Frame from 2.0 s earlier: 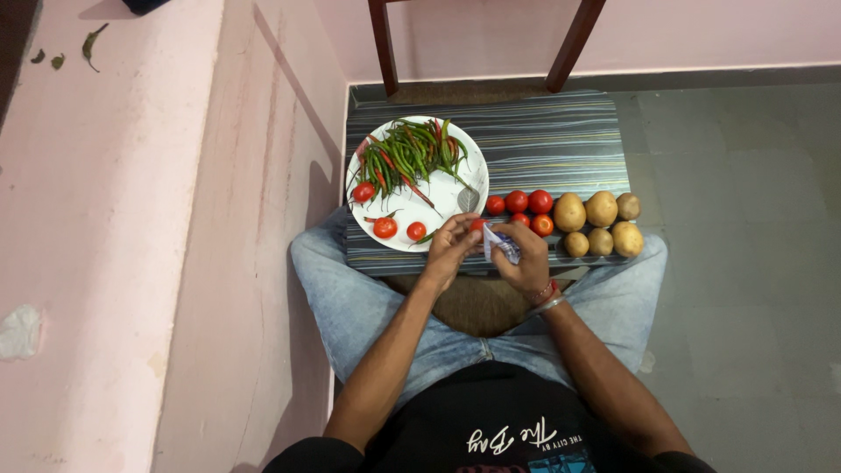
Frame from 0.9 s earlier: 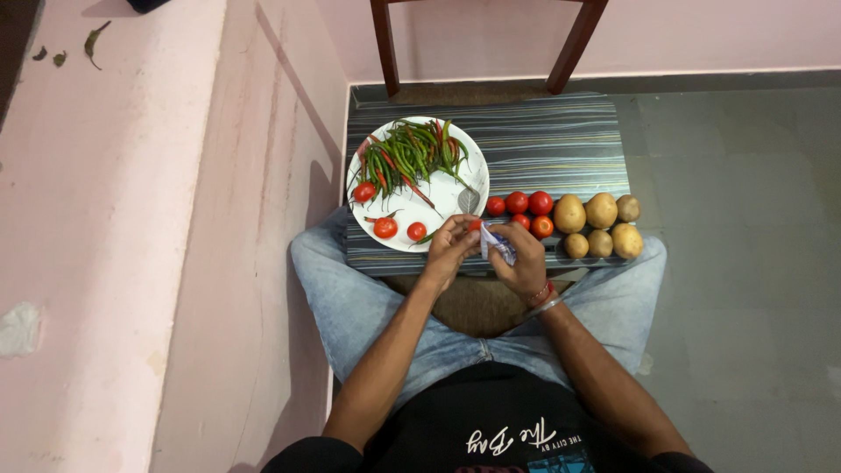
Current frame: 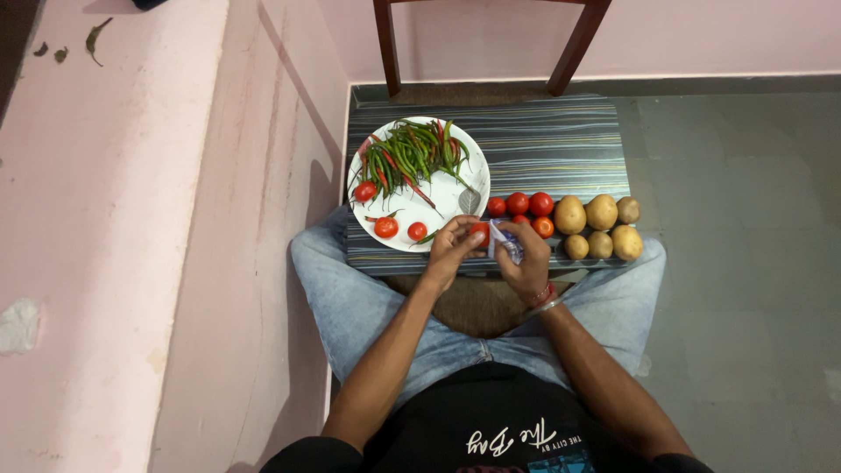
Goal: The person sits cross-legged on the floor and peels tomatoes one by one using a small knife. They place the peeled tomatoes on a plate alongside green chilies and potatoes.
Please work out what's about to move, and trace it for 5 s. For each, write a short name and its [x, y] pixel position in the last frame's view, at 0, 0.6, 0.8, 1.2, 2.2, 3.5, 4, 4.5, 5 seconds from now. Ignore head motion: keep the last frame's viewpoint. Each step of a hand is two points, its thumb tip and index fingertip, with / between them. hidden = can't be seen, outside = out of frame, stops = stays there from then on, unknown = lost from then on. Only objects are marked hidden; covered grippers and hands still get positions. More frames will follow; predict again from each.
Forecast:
red tomato: [478, 234] [474, 229] [477, 231] [471, 229] [468, 229] [466, 232] [473, 228] [506, 232] [516, 219]
small blue and white patterned cloth: [503, 240] [499, 237] [502, 237] [496, 245] [493, 244] [488, 248] [505, 239] [576, 205] [571, 211]
left hand: [480, 235]/[479, 221] [473, 231]/[475, 216] [479, 237]/[477, 218] [476, 234]/[476, 219] [460, 225]/[468, 217] [451, 218]/[477, 223] [482, 236]/[471, 216] [507, 244]/[502, 220] [515, 233]/[512, 211]
right hand: [499, 243]/[500, 227] [494, 238]/[495, 220] [497, 238]/[498, 221] [490, 244]/[491, 229] [487, 247]/[489, 228] [482, 252]/[481, 231] [500, 241]/[502, 224] [573, 199]/[579, 188] [568, 207]/[573, 196]

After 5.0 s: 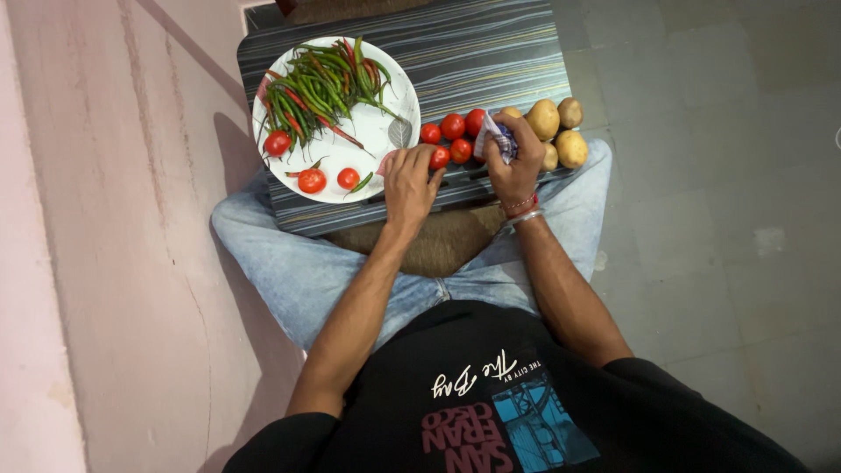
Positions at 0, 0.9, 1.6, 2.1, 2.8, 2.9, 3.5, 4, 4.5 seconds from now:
small orange-red tomato: [348, 177] [348, 177] [348, 176] [415, 146] [432, 173] [433, 172] [427, 171] stops
small blue and white patterned cloth: [495, 138] [488, 138] [482, 144] [467, 162] [446, 175] [450, 172] [439, 175] [440, 180] [429, 198]
left hand: [442, 172]/[434, 147] [339, 150]/[325, 137] [354, 186]/[334, 176] [424, 157]/[399, 139] [425, 163]/[433, 167] [428, 165]/[434, 165] [413, 159]/[430, 168] stops
right hand: [491, 134]/[495, 120] [484, 135]/[486, 122] [477, 139]/[481, 126] [461, 158]/[463, 142] [441, 177]/[440, 156] [443, 174]/[443, 151] [437, 186]/[434, 162] [435, 188]/[433, 164] [424, 209]/[420, 182]

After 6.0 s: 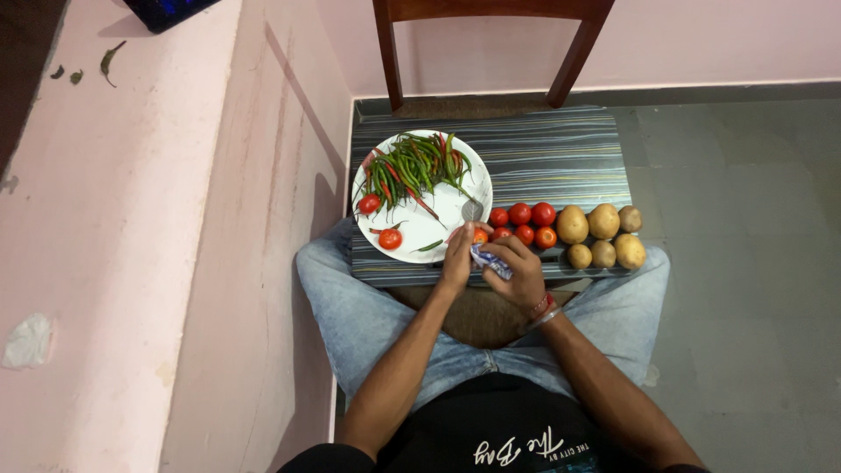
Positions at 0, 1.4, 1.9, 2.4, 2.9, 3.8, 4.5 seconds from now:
small blue and white patterned cloth: [491, 260] [500, 252] [513, 243] [512, 242] [502, 250] [508, 246] [508, 245]
left hand: [467, 223]/[489, 231] [478, 229]/[494, 230] [485, 233]/[496, 223] [484, 230]/[495, 232] stops
right hand: [487, 267]/[486, 245] [495, 257]/[495, 236] [507, 246]/[510, 227] [508, 245]/[510, 226] [499, 254]/[499, 233] stops

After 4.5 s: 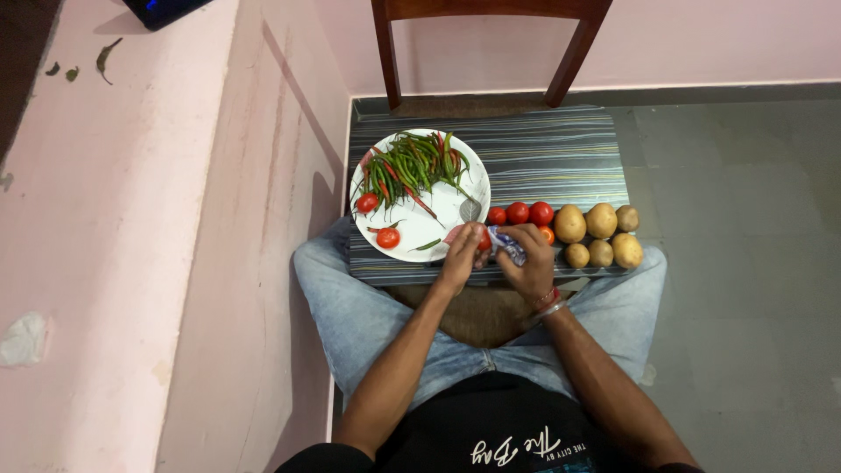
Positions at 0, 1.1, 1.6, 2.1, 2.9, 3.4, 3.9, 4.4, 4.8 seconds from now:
small blue and white patterned cloth: [506, 244] [499, 247] [497, 249] [503, 241] [503, 243] [497, 247] [487, 255] [505, 242] [495, 250]
right hand: [501, 248]/[501, 229] [495, 252]/[496, 231] [493, 254]/[494, 234] [498, 246]/[500, 228] [499, 247]/[500, 229] [493, 253]/[494, 232] [484, 260]/[484, 239] [500, 246]/[502, 227] [490, 255]/[491, 235]

